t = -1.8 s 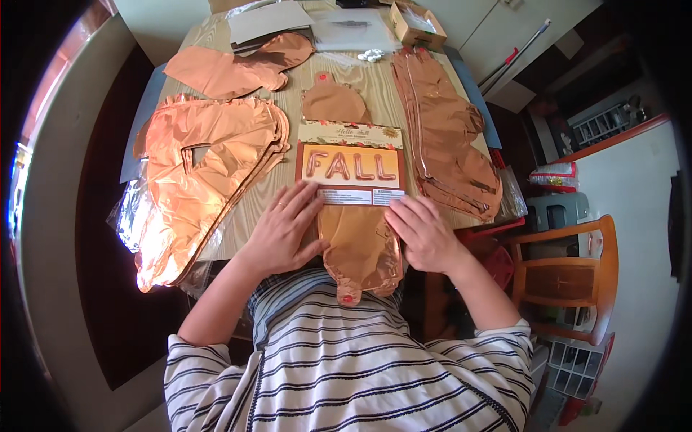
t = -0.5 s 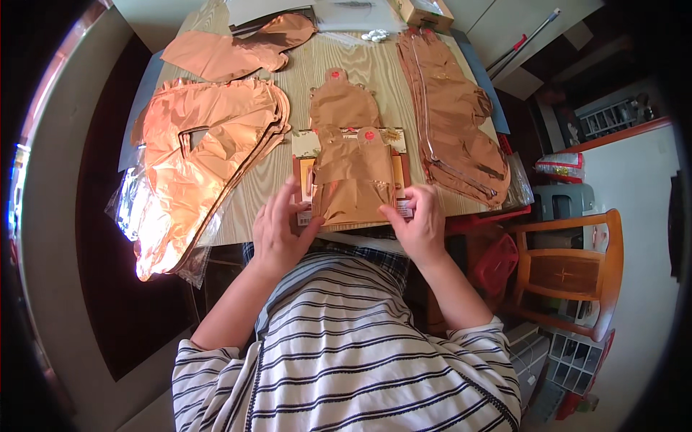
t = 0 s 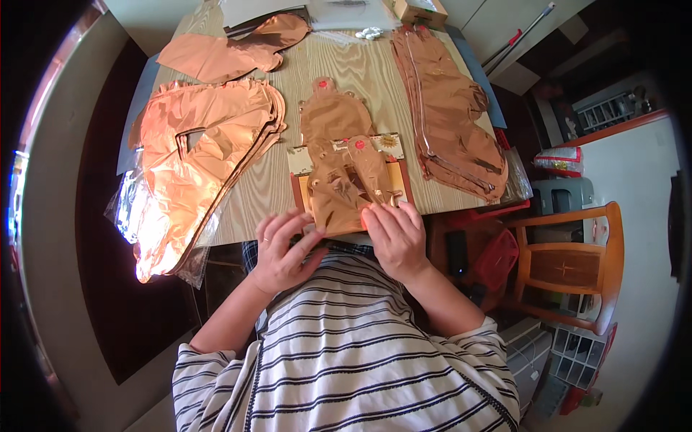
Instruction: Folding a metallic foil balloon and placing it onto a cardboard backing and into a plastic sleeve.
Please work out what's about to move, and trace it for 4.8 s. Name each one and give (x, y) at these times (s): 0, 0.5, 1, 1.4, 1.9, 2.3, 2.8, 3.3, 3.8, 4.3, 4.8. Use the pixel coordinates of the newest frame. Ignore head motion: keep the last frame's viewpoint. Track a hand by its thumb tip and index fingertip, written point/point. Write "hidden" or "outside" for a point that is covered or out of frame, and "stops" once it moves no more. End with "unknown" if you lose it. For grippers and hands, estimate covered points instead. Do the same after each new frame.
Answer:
copper foil balloon bundle: (346, 178) (354, 161) (335, 182) (330, 168) (350, 157) (354, 154) (347, 149) (345, 149) (349, 133) (368, 149) (350, 165)
cardboard backing card with FALL print: (391, 178) (304, 180) (284, 195) (279, 186) (299, 164) (303, 161) (299, 155) (300, 160) (298, 146) (298, 146) (300, 182)
left hand: (320, 247)/(316, 227) (350, 244)/(364, 223) (324, 254)/(334, 240) (332, 252)/(339, 230) (324, 223)/(332, 211) (325, 226)/(335, 211) (318, 225)/(331, 207) (311, 236)/(328, 216) (356, 205)/(371, 167) (356, 136)/(359, 92) (345, 241)/(362, 205)
right hand: (373, 222)/(370, 208) (393, 205)/(378, 203) (381, 241)/(382, 226) (372, 223)/(367, 209) (377, 217)/(371, 200) (375, 216)/(369, 201) (393, 205)/(389, 188) (379, 231)/(372, 196) (340, 255)/(329, 214) (342, 254)/(334, 209) (409, 222)/(415, 232)

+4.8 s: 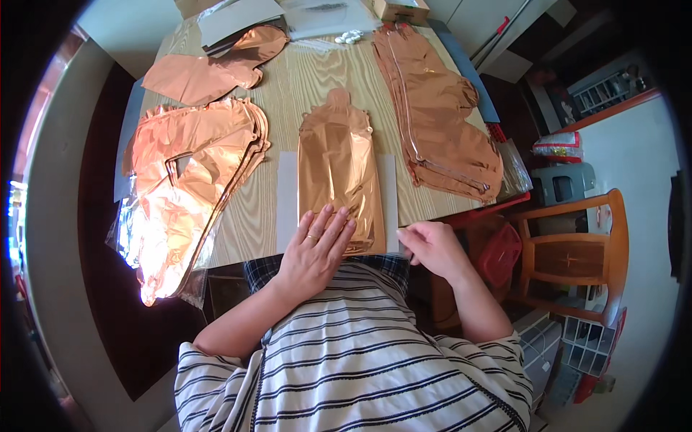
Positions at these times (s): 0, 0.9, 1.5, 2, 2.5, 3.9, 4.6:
copper foil balloon bundle: (337, 178) (316, 177) (315, 179) (316, 175) (313, 179) (317, 177) (320, 176)
cardboard backing card with FALL print: (288, 200) (374, 201) (368, 189) (266, 205) (270, 208) (348, 253) (351, 252)
left hand: (338, 254)/(352, 218) (323, 233)/(324, 210) (324, 242)/(329, 212) (319, 244)/(322, 212) (292, 246)/(292, 220) (318, 247)/(310, 228) (320, 251)/(325, 230)
right hand: (401, 231)/(408, 240) (396, 205)/(397, 205) (376, 224)/(373, 222) (372, 219)/(372, 225) (380, 218)/(380, 223) (384, 203)/(392, 204) (389, 204)/(392, 188)

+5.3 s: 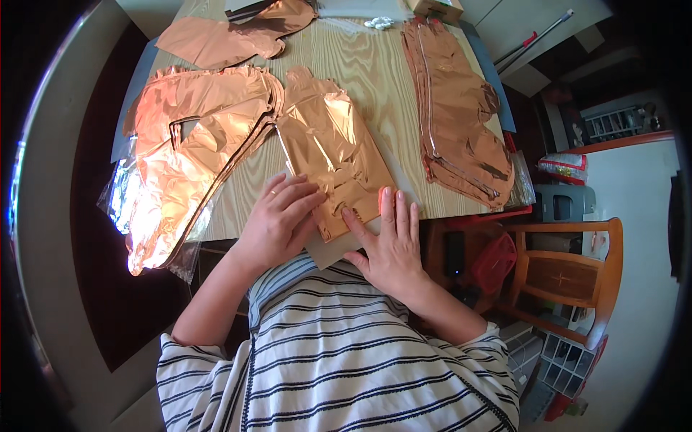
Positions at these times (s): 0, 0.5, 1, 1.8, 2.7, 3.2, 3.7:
copper foil balloon bundle: (333, 160) (344, 177) (329, 147) (332, 144) (330, 141) stops
left hand: (317, 222)/(327, 196) (344, 165)/(360, 129) (352, 237)/(357, 179) (377, 246)/(392, 194) (379, 248)/(395, 199) (381, 249)/(395, 197) (380, 236)/(382, 187)
right hand: (347, 254)/(347, 209) (346, 256)/(343, 210) (344, 257)/(344, 209) (386, 148)/(389, 144) (346, 121)/(352, 127) (358, 118)/(360, 102) (378, 224)/(388, 190)

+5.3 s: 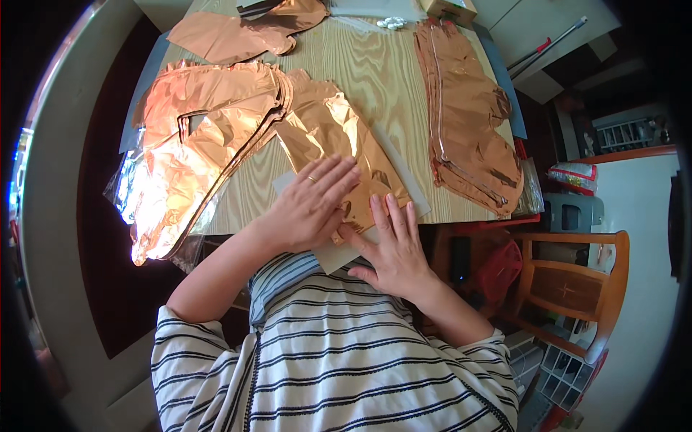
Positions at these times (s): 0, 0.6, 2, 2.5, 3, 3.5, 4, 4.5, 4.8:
copper foil balloon bundle: (337, 146) (358, 172) (352, 194) (353, 220) (365, 216) (350, 278) (347, 246) (360, 207) (363, 204)
cardboard backing card with FALL print: (333, 255) (333, 255) (281, 228) (338, 318) (341, 320) (415, 307) (348, 304) (404, 227) (405, 218)
left hand: (344, 214)/(359, 169) (357, 163)/(365, 118) (300, 240)/(260, 174) (320, 245)/(297, 175) (307, 227)/(305, 173) (290, 262)/(292, 240) (300, 200)/(289, 202) (355, 208)/(363, 165) (354, 208)/(362, 165)
right hand: (349, 271)/(340, 226) (350, 274)/(339, 227) (390, 273)/(382, 261) (406, 238)/(400, 206) (408, 242)/(423, 198) (416, 271)/(414, 255) (395, 205)/(392, 200) (401, 166)/(413, 142) (404, 241)/(405, 248)

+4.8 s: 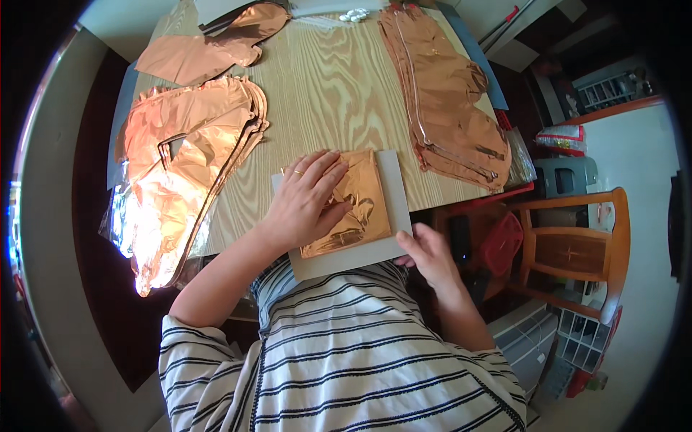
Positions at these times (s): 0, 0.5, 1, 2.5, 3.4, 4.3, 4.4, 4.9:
copper foil balloon bundle: (351, 201) (337, 206) (335, 203) (311, 186) (304, 188) (323, 207) (320, 211) (319, 223)
cardboard backing card with FALL print: (396, 207) (394, 197) (393, 196) (312, 245) (312, 245) (332, 264) (326, 269) (318, 278)
left hand: (344, 206)/(344, 162) (324, 159)/(322, 156) (328, 148)/(321, 134) (304, 199)/(292, 149) (271, 153)/(270, 132) (275, 180)/(270, 147) (274, 181)/(268, 149) (269, 183)/(257, 156)
right hand: (399, 231)/(401, 237) (390, 231)/(386, 226) (386, 224)/(384, 220) (307, 192)/(329, 142) (312, 188)/(332, 140) (328, 170)/(333, 164) (327, 175)/(331, 168) (324, 194)/(324, 192)

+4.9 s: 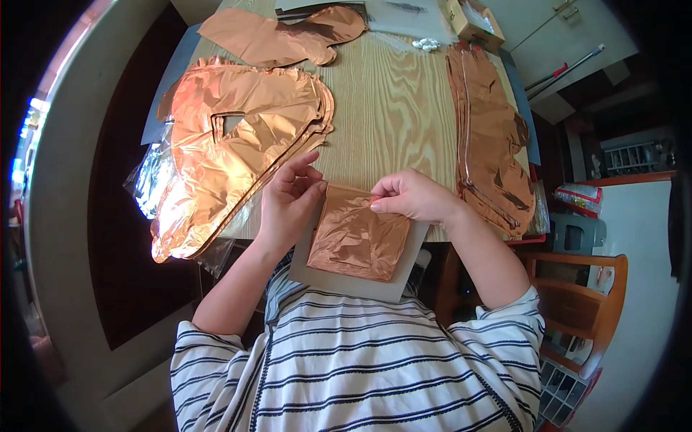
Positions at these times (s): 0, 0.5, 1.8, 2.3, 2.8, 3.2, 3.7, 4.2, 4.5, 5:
copper foil balloon bundle: (360, 233) (371, 219) (372, 205) (389, 197) (387, 193) (385, 188) (388, 190) stops
cardboard backing card with FALL print: (349, 284) (364, 268) (364, 257) (384, 248) (387, 241) (387, 241) (387, 241) (402, 237) (415, 239) (535, 177)
left hand: (321, 185)/(315, 155) (354, 167)/(351, 149) (341, 159)/(341, 158) (382, 204)/(385, 155) (382, 210)/(380, 158) (371, 197)/(382, 158) (371, 199)/(382, 158) (400, 194)/(390, 151) (401, 195)/(388, 152) (390, 197)/(385, 150)
right hand: (371, 208)/(369, 206) (379, 189)/(378, 189) (381, 176)/(383, 177) (381, 162)/(382, 164) (404, 155)/(411, 144) (385, 204)/(406, 164) (432, 236)/(443, 230) (428, 238)/(414, 238) (437, 240)/(428, 232) (551, 227)/(547, 218)

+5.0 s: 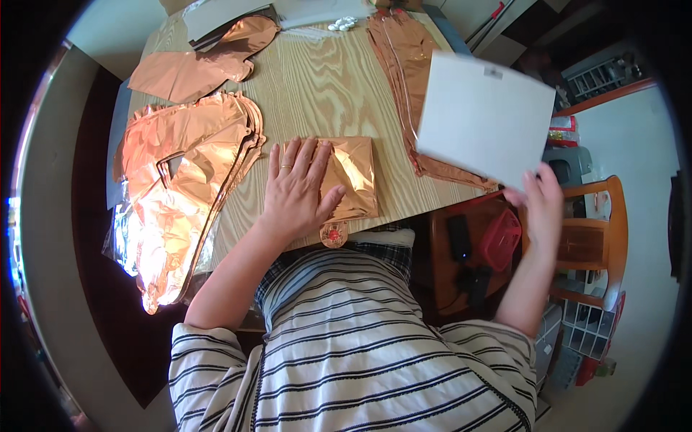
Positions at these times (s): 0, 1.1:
copper foil balloon bundle: (342, 178) (321, 189)
cardboard backing card with FALL print: (484, 121) (302, 138)
left hand: (341, 188)/(323, 143) (310, 187)/(300, 149)
right hand: (524, 169)/(518, 161) (319, 176)/(317, 139)

